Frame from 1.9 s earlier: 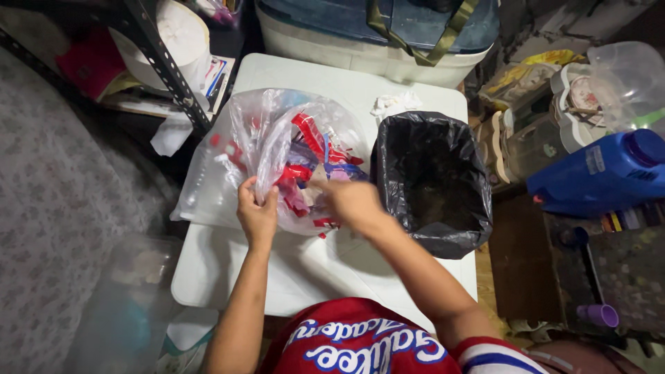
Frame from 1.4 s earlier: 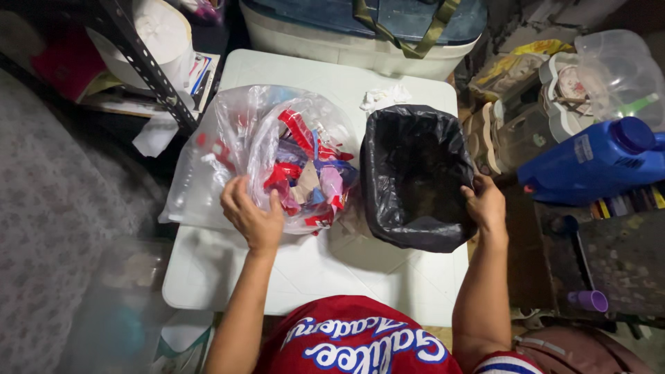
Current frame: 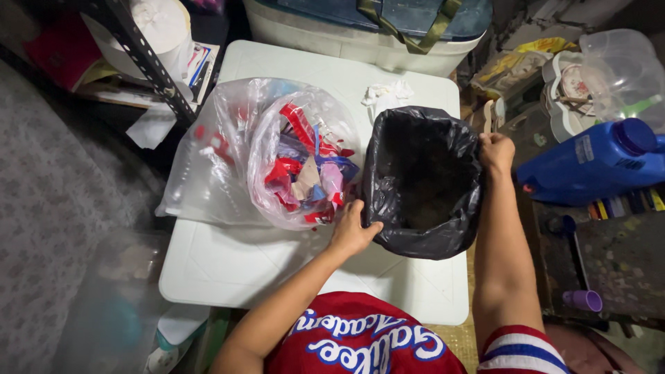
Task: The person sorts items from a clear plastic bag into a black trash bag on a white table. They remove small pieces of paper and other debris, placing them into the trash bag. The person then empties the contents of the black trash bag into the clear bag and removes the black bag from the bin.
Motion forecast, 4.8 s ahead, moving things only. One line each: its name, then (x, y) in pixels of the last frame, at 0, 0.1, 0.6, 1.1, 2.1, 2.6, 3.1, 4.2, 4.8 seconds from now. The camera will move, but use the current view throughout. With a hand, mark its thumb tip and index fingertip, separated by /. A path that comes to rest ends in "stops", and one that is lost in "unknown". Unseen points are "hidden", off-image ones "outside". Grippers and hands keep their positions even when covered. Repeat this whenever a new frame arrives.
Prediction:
black trash bag: (424, 182) (424, 180) (427, 182) (436, 182) (436, 165) (425, 172) (421, 173) (424, 198) (423, 185)
translucent plastic bin: (421, 186) (421, 184) (425, 189) hidden hidden hidden hidden (435, 184) (435, 184)
left hand: (379, 226)/(360, 201) (379, 227)/(360, 204) (377, 230)/(362, 207) (377, 235)/(362, 213) (383, 212)/(367, 199) (378, 211)/(364, 201) (380, 215)/(366, 206) (373, 242)/(360, 231) (378, 232)/(367, 222)
right hand: (484, 131)/(485, 136) (493, 124)/(494, 129) (502, 115)/(507, 112) (379, 174)/(383, 173) (362, 135)/(355, 118) (464, 122)/(478, 123) (471, 103)/(470, 94) (469, 100)/(476, 108) (445, 95)/(443, 94)

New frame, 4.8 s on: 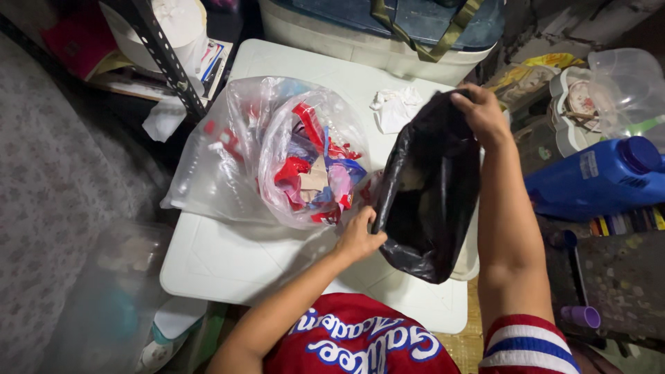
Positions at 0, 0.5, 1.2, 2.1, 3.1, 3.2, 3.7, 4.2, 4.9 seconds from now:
black trash bag: (428, 187) (420, 218) (434, 207) (415, 125) (424, 115) (408, 120) (299, 128) (307, 210) (319, 260)
translucent plastic bin: (428, 208) (428, 208) (428, 208) (428, 208) (428, 208) (428, 208) (428, 208) (453, 174) (461, 172)
left hand: (381, 232)/(370, 222) (382, 214)/(358, 185) (400, 212)/(394, 190) (388, 163)/(384, 147) (408, 176)/(373, 117) (404, 163)/(370, 114) (294, 164)/(267, 154) (287, 224)/(276, 193) (296, 244)/(313, 235)
right hand: (455, 99)/(453, 97) (420, 182)/(417, 168) (409, 244)/(407, 231) (404, 165)/(438, 107) (415, 144)/(420, 121) (402, 161)/(406, 128) (475, 186)/(513, 153) (508, 176)/(517, 153) (368, 226)/(363, 219)

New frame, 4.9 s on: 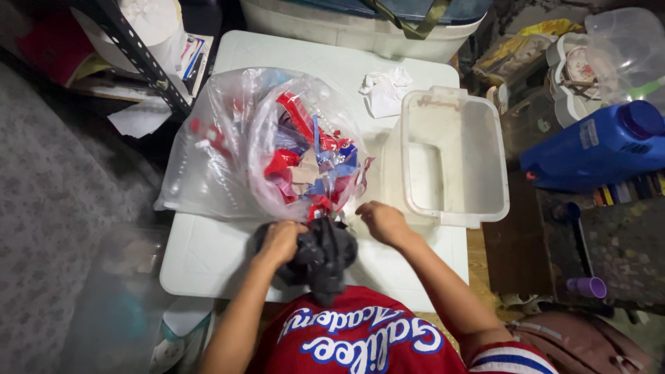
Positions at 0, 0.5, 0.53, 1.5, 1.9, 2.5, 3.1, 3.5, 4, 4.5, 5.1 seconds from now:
clear plastic bag of scraps: (265, 145) (262, 139) (263, 137) (264, 136) (264, 136) (260, 131) (253, 117) (246, 121) stops
black trash bag: (315, 256) (306, 227) (306, 227) (310, 248) (308, 249) (310, 217) (303, 203) (320, 217) (325, 207) (317, 239) (317, 228)
pink and red wrapper: hidden (347, 201) (348, 200) (356, 204) (346, 180) (311, 119) (305, 110) (303, 127) stops
left hand: (291, 241)/(307, 231) (278, 194)/(283, 171) (278, 192)/(282, 169) (284, 240)/(298, 227) (329, 246)/(304, 219) (314, 222)/(303, 186) (299, 204)/(294, 170) (320, 206)/(300, 202) (281, 207)/(274, 201) (261, 212)/(270, 213) (283, 216)/(274, 197)
right hand: (361, 219)/(356, 212) (347, 213)/(337, 199) (346, 210)/(336, 197) (363, 224)/(361, 207) (340, 193)/(361, 162) (314, 175)/(304, 147) (305, 164)/(300, 140) (334, 174)/(340, 153) (376, 189)/(372, 182) (380, 208)/(366, 210) (330, 238)/(333, 221)

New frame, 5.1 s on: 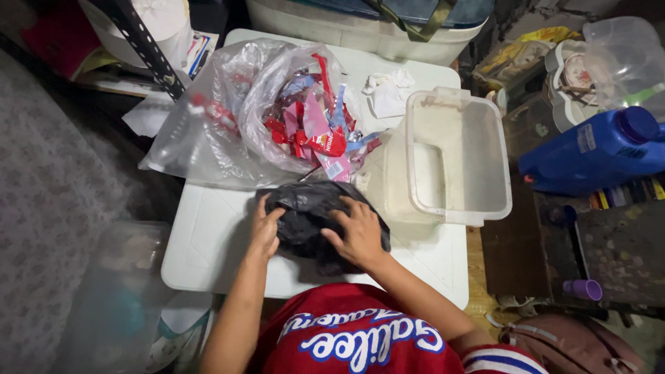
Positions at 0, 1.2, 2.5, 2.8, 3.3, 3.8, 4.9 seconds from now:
red wrapper with long torn strip: (327, 142) (327, 142) (328, 146) (327, 134) (343, 120) (352, 189) (334, 233)
left hand: (284, 210)/(275, 192) (325, 270)/(324, 269) (263, 210)/(255, 194) (260, 207)/(260, 189) (273, 228)/(247, 183) (271, 229)/(245, 180) (263, 232)/(249, 197)
right hand: (331, 231)/(334, 214) (340, 214)/(327, 198) (336, 147)/(350, 128) (343, 124)/(346, 122) (357, 120)/(359, 120) (363, 191)/(367, 190) (355, 207)/(353, 196)

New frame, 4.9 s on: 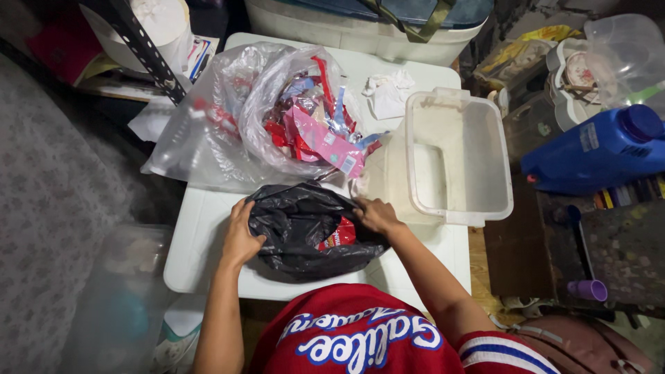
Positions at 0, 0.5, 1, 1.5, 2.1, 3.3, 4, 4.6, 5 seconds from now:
pink and red wrapper: (330, 143) (326, 141) (311, 132) (313, 131) (314, 136) (306, 215) (317, 234) stops
red foil wrapper: hidden hidden hidden hidden hidden (310, 151) (310, 151) (313, 141) (343, 146)
left hand: (265, 237)/(251, 201) (271, 230)/(251, 192) (274, 226)/(252, 187) (274, 224)/(251, 186) (273, 224)/(251, 186) (265, 221)/(249, 183) (267, 223)/(248, 184) stops
right hand: (357, 210)/(355, 199) (346, 165)/(353, 155) (327, 160)/(330, 150) (333, 155)/(326, 144) (329, 160)/(325, 142) (341, 217)/(325, 203) (327, 177)/(324, 168) (334, 167)/(322, 144) (351, 152)/(352, 131)

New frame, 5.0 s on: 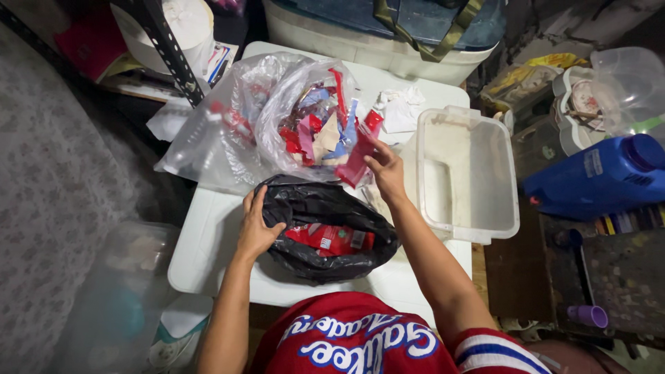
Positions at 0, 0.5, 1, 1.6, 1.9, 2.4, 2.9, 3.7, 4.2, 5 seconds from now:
red foil wrapper: (359, 154) (333, 200) (308, 222) (323, 234) (325, 238) (325, 238) (325, 238) hidden hidden hidden
crumpled red and white wrapper: (379, 160) (379, 160) (379, 160) (379, 160) (379, 160) (369, 167) (372, 144) (311, 234) (315, 239) (315, 239)
right hand: (365, 159)/(368, 139) (359, 212)/(339, 191) (327, 231)/(314, 210) (327, 260)/(314, 257) (353, 188)/(353, 176) (359, 177)/(363, 164) (378, 171)/(381, 155) (330, 238)/(319, 223) (329, 214)/(323, 205) (318, 171)/(307, 151)

